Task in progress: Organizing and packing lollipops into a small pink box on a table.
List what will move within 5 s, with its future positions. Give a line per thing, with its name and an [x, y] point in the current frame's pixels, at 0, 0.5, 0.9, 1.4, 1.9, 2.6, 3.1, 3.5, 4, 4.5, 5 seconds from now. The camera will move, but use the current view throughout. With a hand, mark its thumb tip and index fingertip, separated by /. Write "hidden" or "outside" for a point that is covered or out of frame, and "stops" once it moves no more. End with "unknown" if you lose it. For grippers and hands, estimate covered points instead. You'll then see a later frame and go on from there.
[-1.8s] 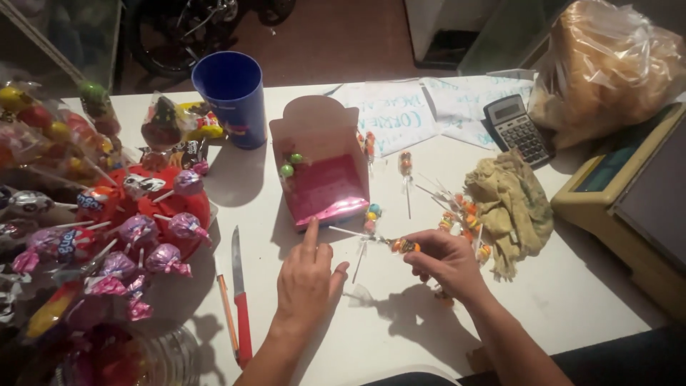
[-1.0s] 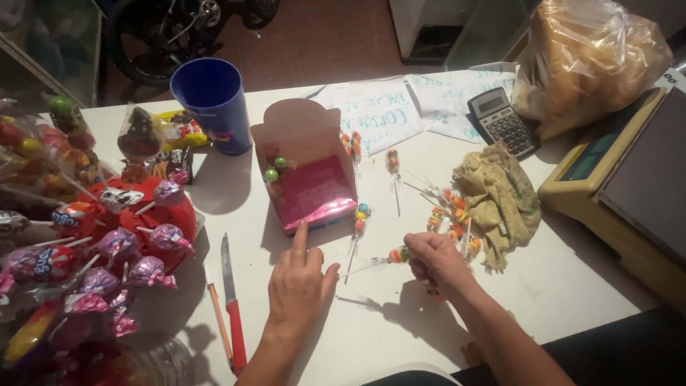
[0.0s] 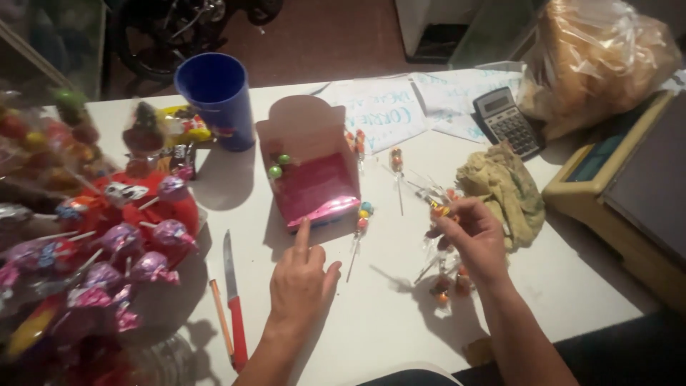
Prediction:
blue-topped wrapped lollipop: [364, 217] [364, 217] [361, 214] [365, 230] [305, 190] hidden hidden [280, 185] stops
orange and green wrapped lollipop: [442, 212] [409, 242] [410, 248] [413, 256] stops
red and orange wrapped lollipop: [463, 281] [463, 281] [463, 281] [463, 281] [463, 281] [463, 281] [463, 281] [463, 281] [463, 281] [465, 275] [450, 295]
left hand: [334, 264]/[318, 268] [334, 263]/[316, 266] [334, 264]/[316, 265] [332, 265]/[314, 271] [335, 261]/[301, 221] [336, 266]/[316, 265] [336, 261]/[320, 264] [336, 263]/[318, 257] [337, 264]/[321, 271] stops
right hand: [437, 219]/[446, 217] [403, 246]/[424, 241] [360, 241]/[366, 218] [365, 238]/[359, 231] [322, 197]/[305, 193] [301, 199]/[276, 194] [283, 203]/[262, 180] [296, 200]/[283, 166] [495, 215]/[494, 207] [461, 282]/[471, 271] [454, 298]/[448, 279]

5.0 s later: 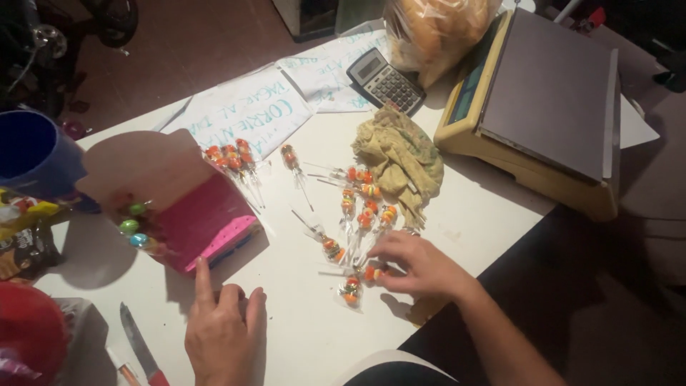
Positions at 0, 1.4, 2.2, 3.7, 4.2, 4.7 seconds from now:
orange and yellow wrapped lollipop: [347, 202] [357, 194] [323, 193] [296, 237] [295, 240] [286, 230]
left hand: [255, 295]/[241, 307] [253, 293]/[238, 309] [255, 288]/[236, 304] [248, 294]/[244, 276] [244, 293]/[247, 286] [245, 294]/[239, 286]
right hand: [377, 278]/[368, 261] [365, 195]/[357, 187] [326, 202]/[328, 197] [304, 238]/[287, 232] [305, 237]/[286, 236] [298, 231]/[285, 212]

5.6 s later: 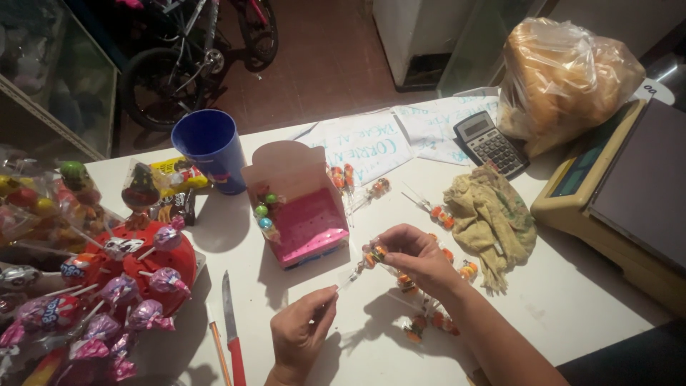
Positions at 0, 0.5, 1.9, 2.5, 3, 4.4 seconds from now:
orange and yellow wrapped lollipop: [375, 255] [380, 199] [324, 176] [324, 177] [321, 186] hidden
left hand: [334, 302]/[333, 292] [343, 294]/[317, 263] [342, 303]/[311, 259] stops
right hand: [386, 257]/[382, 242] [391, 216]/[382, 191] [323, 186]/[317, 177] [324, 185]/[320, 179] [321, 193]/[317, 187] [436, 216]/[449, 222]

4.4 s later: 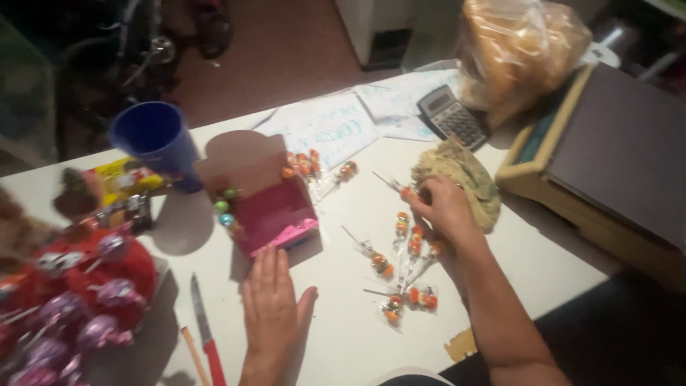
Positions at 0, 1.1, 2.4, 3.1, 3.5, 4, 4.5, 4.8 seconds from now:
orange wrapped candy lollipop: [411, 195] [271, 174] [289, 171] stops
red-orange wrapped lollipop: [314, 161] [314, 161] [314, 161] [314, 161] [316, 162] [330, 168] [339, 185] [339, 187]
right hand: [406, 194]/[419, 198] [266, 174]/[257, 164] [287, 175]/[281, 162] [352, 173]/[343, 163] [313, 174]/[318, 162] [321, 178]/[316, 164] [333, 197]/[330, 195] [334, 199]/[329, 195]

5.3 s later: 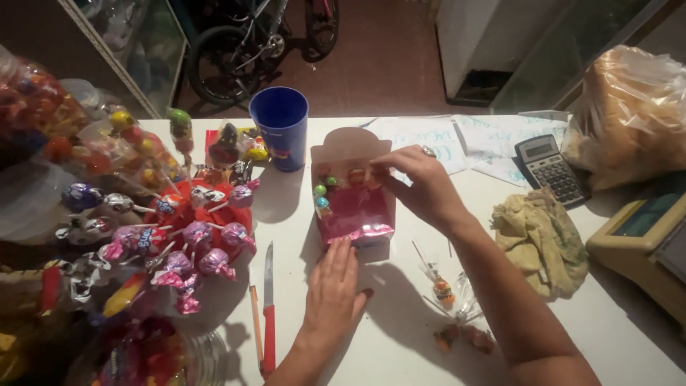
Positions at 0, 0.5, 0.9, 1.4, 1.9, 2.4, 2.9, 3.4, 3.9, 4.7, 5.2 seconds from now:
red-orange wrapped lollipop: [378, 174] [373, 176] [367, 177] [359, 178] stops
red-orange wrapped lollipop: [393, 174] [393, 174] [393, 174] [393, 174] [393, 174] [394, 174] [423, 173] [391, 179] [365, 184] [360, 195] [364, 193]
right hand: [377, 178]/[373, 166] [375, 177]/[370, 168] [367, 182]/[364, 174] [362, 185]/[359, 175] [431, 177]/[428, 164] [391, 187]/[390, 170] [414, 186]/[416, 146] [386, 188]/[384, 158] [372, 193]/[361, 168] [363, 207]/[355, 176] [404, 175]/[403, 166]

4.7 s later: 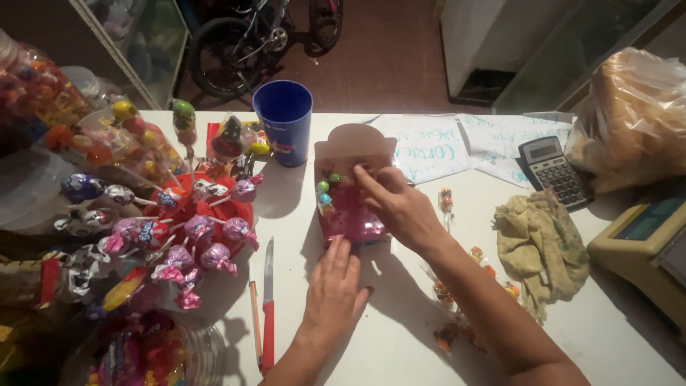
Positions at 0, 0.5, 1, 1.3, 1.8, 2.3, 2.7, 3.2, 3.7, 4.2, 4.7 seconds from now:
red-orange wrapped lollipop: hidden [392, 169] [393, 165] [428, 155] [387, 184] [378, 191] [368, 193] [363, 201] stops
red-orange wrapped lollipop: hidden hidden hidden hidden hidden hidden hidden hidden [392, 176] [394, 163] [415, 172]
left hand: [367, 287]/[355, 258] [369, 288]/[357, 248] [369, 287]/[357, 249] [369, 287]/[358, 250] [367, 290]/[358, 251] [370, 289]/[357, 253] [359, 292]/[352, 275] [368, 289]/[358, 270] [367, 284]/[352, 251] stops
right hand: [365, 203]/[357, 172] [406, 172]/[405, 163] [387, 177]/[392, 167] [418, 169]/[422, 148] [388, 196]/[382, 176] [381, 201]/[375, 178] [373, 204]/[364, 175] [369, 206]/[368, 183] [387, 179]/[384, 177] [392, 167]/[391, 154] [421, 175]/[398, 175]

